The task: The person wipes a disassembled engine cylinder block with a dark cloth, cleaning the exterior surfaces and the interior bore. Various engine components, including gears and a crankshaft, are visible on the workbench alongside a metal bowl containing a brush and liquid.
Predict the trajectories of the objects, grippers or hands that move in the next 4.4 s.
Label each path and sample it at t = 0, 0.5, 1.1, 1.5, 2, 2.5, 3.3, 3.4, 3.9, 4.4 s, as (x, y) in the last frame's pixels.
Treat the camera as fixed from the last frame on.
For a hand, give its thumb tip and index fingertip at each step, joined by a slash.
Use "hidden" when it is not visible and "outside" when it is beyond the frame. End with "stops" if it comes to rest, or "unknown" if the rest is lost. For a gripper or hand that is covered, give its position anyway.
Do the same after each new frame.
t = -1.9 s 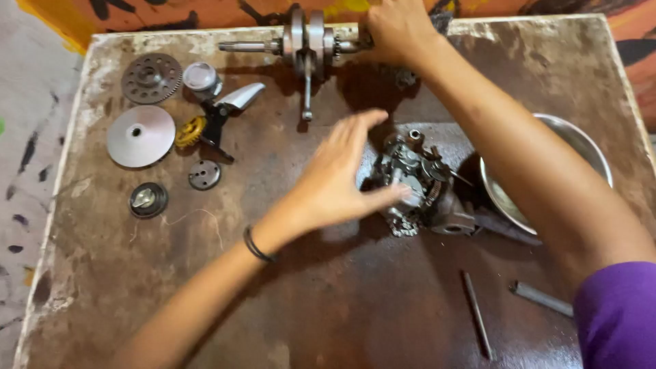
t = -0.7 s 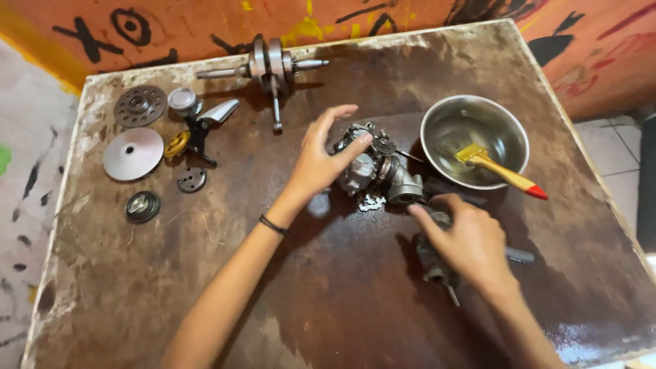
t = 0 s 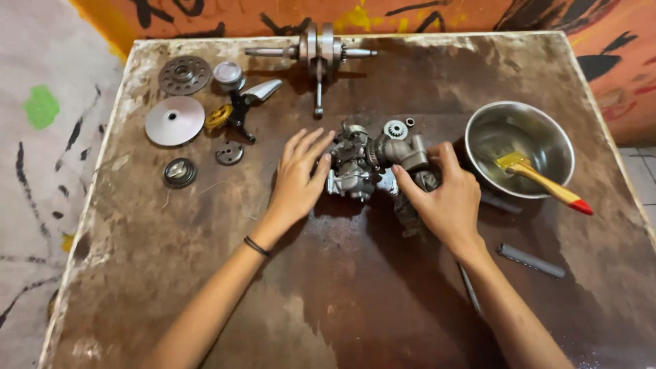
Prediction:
grey metal engine block with flanged bore: (371, 164) (349, 237) (323, 274) (324, 242) (326, 242) (330, 232) (309, 221) (304, 227) (307, 229) (344, 236)
dark striped cloth: (414, 205) (401, 273) (366, 269) (356, 270) (365, 287) (358, 250) (328, 220) (335, 221) (364, 208) (377, 205)
left hand: (330, 161)/(333, 135) (333, 237)/(335, 185) (396, 312)/(386, 335) (358, 286)/(347, 297) (344, 236)/(351, 220) (333, 215)/(342, 210) (295, 209)/(341, 179) (309, 226)/(333, 182) (316, 248)/(308, 178) (364, 241)/(353, 199)
right hand: (398, 170)/(429, 159) (361, 267)/(388, 245) (420, 249)/(374, 235) (361, 292)/(360, 262) (372, 303)/(363, 274) (361, 285)/(356, 257) (320, 227)/(328, 215) (330, 202)/(337, 204) (407, 170)/(371, 165) (389, 220)/(397, 180)

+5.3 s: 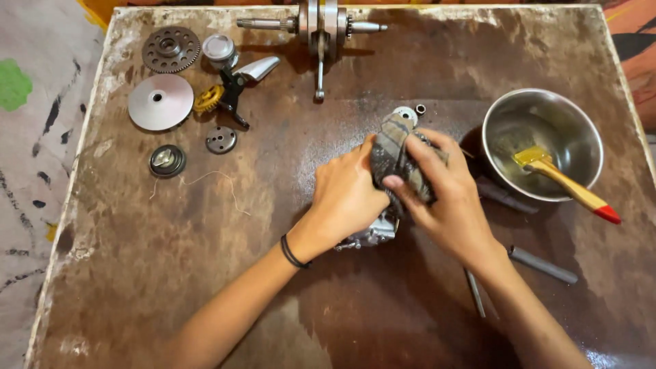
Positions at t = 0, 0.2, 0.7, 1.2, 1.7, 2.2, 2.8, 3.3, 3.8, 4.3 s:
grey metal engine block with flanged bore: (371, 220) (367, 215) (368, 188) (366, 194) (380, 196) (383, 187) (376, 193) (382, 188) stops
dark striped cloth: (398, 164) (395, 153) (432, 173) (393, 181) (421, 178) (429, 218) (479, 256) (411, 197) (411, 210) (420, 243)
left hand: (388, 181)/(377, 133) (380, 171)/(376, 137) (386, 169)/(364, 137) (377, 176)/(363, 138) (383, 182)/(369, 137) (383, 182)/(372, 142) (386, 174)/(368, 151) (373, 187)/(366, 138) (370, 192)/(368, 139) (367, 196)/(366, 147)
right hand: (387, 184)/(404, 137) (378, 166)/(402, 133) (437, 175)/(434, 144) (398, 201)/(389, 150) (439, 189)/(407, 149) (416, 199)/(403, 194) (477, 242)/(445, 220) (436, 228)/(405, 164) (408, 232)/(405, 178) (397, 235)/(393, 200)

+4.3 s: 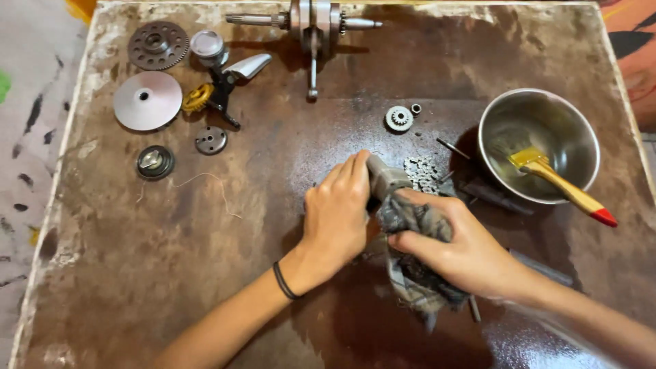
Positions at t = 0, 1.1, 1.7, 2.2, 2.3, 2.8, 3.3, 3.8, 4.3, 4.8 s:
grey metal engine block with flanged bore: (380, 193) (377, 201) (352, 221) (349, 224) (354, 226) (373, 214) (371, 215) (374, 209) (366, 215) (364, 221)
dark striped cloth: (418, 251) (426, 249) (506, 279) (416, 294) (396, 297) (397, 275) (406, 281) (409, 284) (395, 242) (415, 241)
left hand: (363, 201)/(361, 150) (366, 214)/(369, 162) (360, 229)/(351, 192) (362, 229)/(351, 195) (365, 230)/(353, 196) (365, 219)/(362, 181) (369, 217)/(362, 178) (365, 214)/(359, 174) (368, 232)/(368, 182) (367, 230)/(370, 181)
right hand: (394, 243)/(389, 206) (425, 274)/(393, 204) (566, 341)/(540, 286) unknown

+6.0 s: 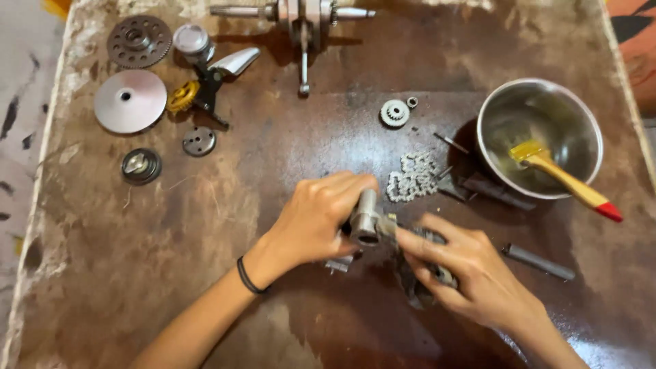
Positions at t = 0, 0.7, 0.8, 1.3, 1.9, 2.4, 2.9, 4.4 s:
grey metal engine block with flanged bore: (359, 225) (357, 228) (359, 227) (357, 210) (354, 185) (353, 181) (356, 176) (370, 174)
dark striped cloth: (420, 264) (412, 270) (407, 269) (397, 226) (395, 213) (398, 196) (399, 190) (398, 157)
left hand: (359, 233)/(366, 197) (359, 231)/(366, 198) (362, 230)/(366, 199) (378, 202)/(381, 157) (373, 159)/(366, 124) (373, 159)/(367, 126) (370, 152)/(364, 119) (387, 147)/(369, 115)
right hand: (419, 271)/(389, 231) (411, 269)/(385, 225) (408, 266)/(384, 219) (396, 220)/(395, 173) (390, 196)/(397, 153) (393, 187)/(395, 146) (393, 176)/(393, 138) (404, 183)/(374, 146)

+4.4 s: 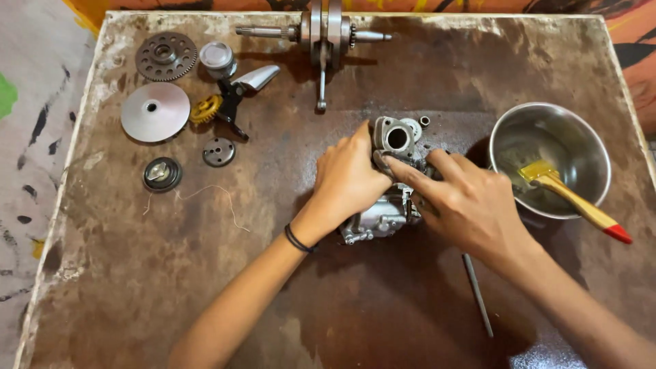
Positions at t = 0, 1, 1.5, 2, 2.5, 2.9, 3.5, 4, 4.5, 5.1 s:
grey metal engine block with flanged bore: (381, 190) (374, 186) (380, 193) (384, 206) (389, 226) (388, 223) (389, 222) (386, 191) (382, 184) (375, 179)
dark striped cloth: (410, 174) (456, 188) (466, 187) (467, 197) (500, 227) (527, 204) (511, 234) (438, 180) (430, 169) (404, 171)
left hand: (399, 165)/(383, 135) (397, 169)/(387, 132) (402, 182)/(397, 142) (410, 201)/(424, 150) (411, 231)/(427, 184) (413, 232)/(436, 184) (413, 219)/(426, 171) (391, 180)/(388, 145) (398, 170)/(387, 133) (371, 108)/(372, 100)
right hand: (414, 199)/(388, 163) (457, 180)/(445, 147) (448, 165)/(421, 136) (451, 180)/(413, 153) (450, 205)/(412, 202) (462, 203)/(429, 212) (464, 205)/(418, 195) (448, 212)/(408, 176) (437, 192)/(403, 164) (399, 184)/(375, 150)

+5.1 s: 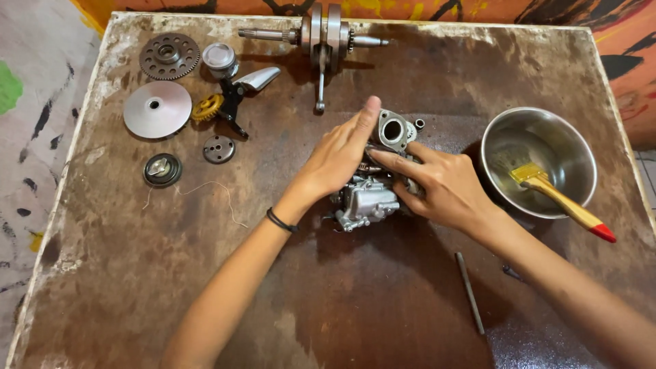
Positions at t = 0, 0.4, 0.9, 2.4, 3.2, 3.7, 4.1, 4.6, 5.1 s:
grey metal engine block with flanged bore: (374, 179) (373, 177) (382, 183) (402, 200) stops
dark striped cloth: (402, 172) (396, 175) (403, 180) (450, 218) (429, 235) (428, 235) (429, 241) (427, 241) (423, 235)
left hand: (372, 110)/(374, 104) (374, 107)/(380, 118) (380, 112)/(383, 137) (418, 237)/(393, 167) (407, 242)/(386, 171) stops
right hand: (397, 185)/(374, 151) (398, 204)/(377, 152) (399, 196)/(379, 155) (449, 226)/(437, 169) (422, 247)/(398, 206) (421, 240)/(403, 202) (417, 243)/(394, 205) (427, 248)/(401, 216) (417, 247)/(386, 212)

